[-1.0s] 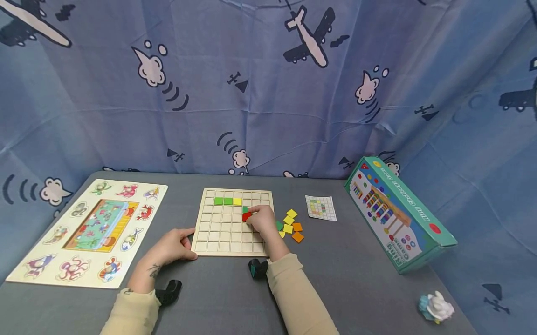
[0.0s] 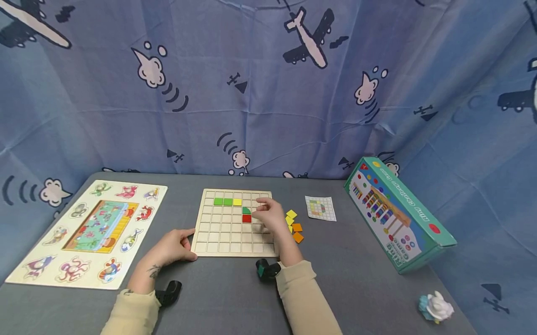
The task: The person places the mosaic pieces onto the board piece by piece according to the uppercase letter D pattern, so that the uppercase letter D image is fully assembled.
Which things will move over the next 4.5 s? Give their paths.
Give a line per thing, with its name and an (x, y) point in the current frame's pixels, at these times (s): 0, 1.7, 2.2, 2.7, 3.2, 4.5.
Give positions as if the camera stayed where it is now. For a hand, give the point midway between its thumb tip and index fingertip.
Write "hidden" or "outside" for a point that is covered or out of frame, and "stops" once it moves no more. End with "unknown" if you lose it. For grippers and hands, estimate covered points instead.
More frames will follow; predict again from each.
green quarter-circle tile: hidden (278, 224) (278, 225) (272, 213) (264, 198) (246, 227)
right hand: (264, 207) (288, 225) (289, 229) (287, 212) (273, 200) (258, 223)

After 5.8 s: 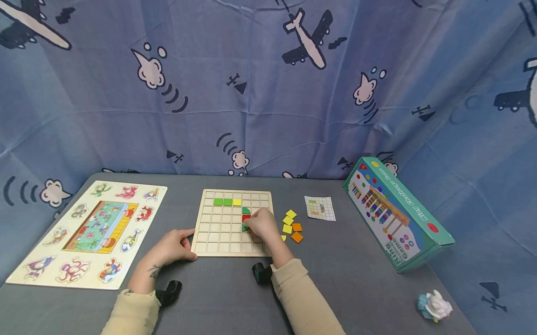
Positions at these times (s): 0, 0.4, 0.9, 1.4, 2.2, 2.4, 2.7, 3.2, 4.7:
yellow quarter-circle tile: (284, 238) (284, 238) (284, 238) (284, 238) (281, 239) (281, 240) (282, 241) (276, 226) (235, 236)
right hand: (256, 224) (264, 207) (288, 213) (290, 225) (290, 239) (291, 241) (293, 244) (287, 228) (246, 233)

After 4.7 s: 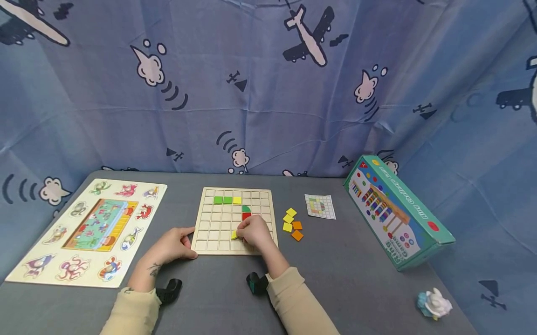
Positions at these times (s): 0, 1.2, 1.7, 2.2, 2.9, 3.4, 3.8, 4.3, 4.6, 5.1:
orange square tile: (297, 235) (297, 235) (297, 235) (297, 236) (296, 236) (296, 235) (296, 223) (279, 214) (265, 215) (234, 219)
right hand: (247, 232) (246, 233) (245, 228) (290, 207) (308, 226) (307, 239) (305, 227) (289, 217) (274, 217) (244, 221)

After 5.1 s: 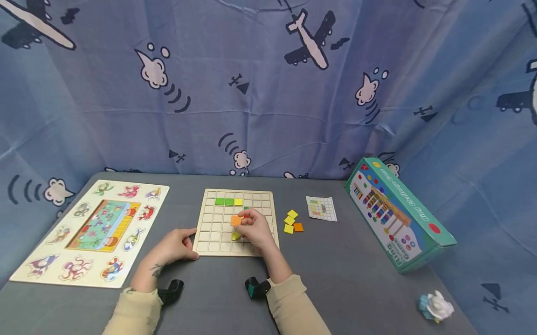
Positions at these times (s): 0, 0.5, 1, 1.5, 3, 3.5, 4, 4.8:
orange square tile: (236, 221) (227, 233) stops
orange square tile: (299, 227) (299, 227) (299, 227) (299, 227) (298, 227) (287, 216) (252, 214) (216, 233)
right hand: (246, 222) (237, 234) (236, 236) (268, 215) (307, 226) (297, 216) (263, 215) (226, 231)

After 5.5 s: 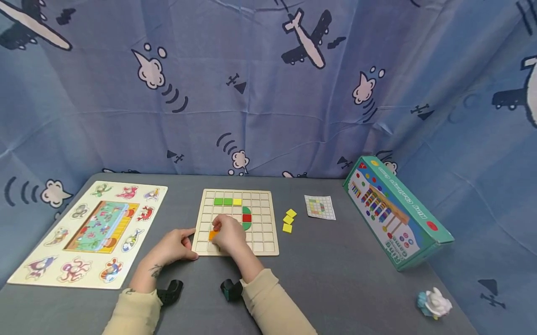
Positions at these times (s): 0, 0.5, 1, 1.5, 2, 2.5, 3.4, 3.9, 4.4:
yellow square tile: (287, 228) (287, 228) (287, 228) (287, 228) (288, 227) (284, 225) (226, 216) (215, 224) (214, 226)
right hand: (224, 234) (247, 210) (293, 204) (299, 219) (298, 228) (294, 226) (237, 215) (226, 223) (225, 224)

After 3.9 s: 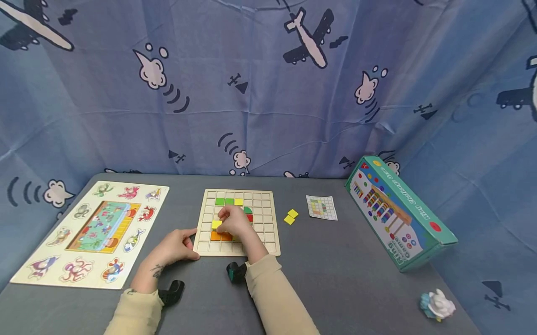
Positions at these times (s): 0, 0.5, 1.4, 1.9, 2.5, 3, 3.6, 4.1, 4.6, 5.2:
yellow square tile: (289, 220) (289, 220) (289, 220) (289, 220) (289, 219) (288, 219) (252, 208) (224, 208) (218, 216) (217, 218)
right hand: (227, 224) (226, 224) (290, 199) (302, 210) (299, 218) (297, 218) (264, 204) (236, 205) (229, 211) (227, 209)

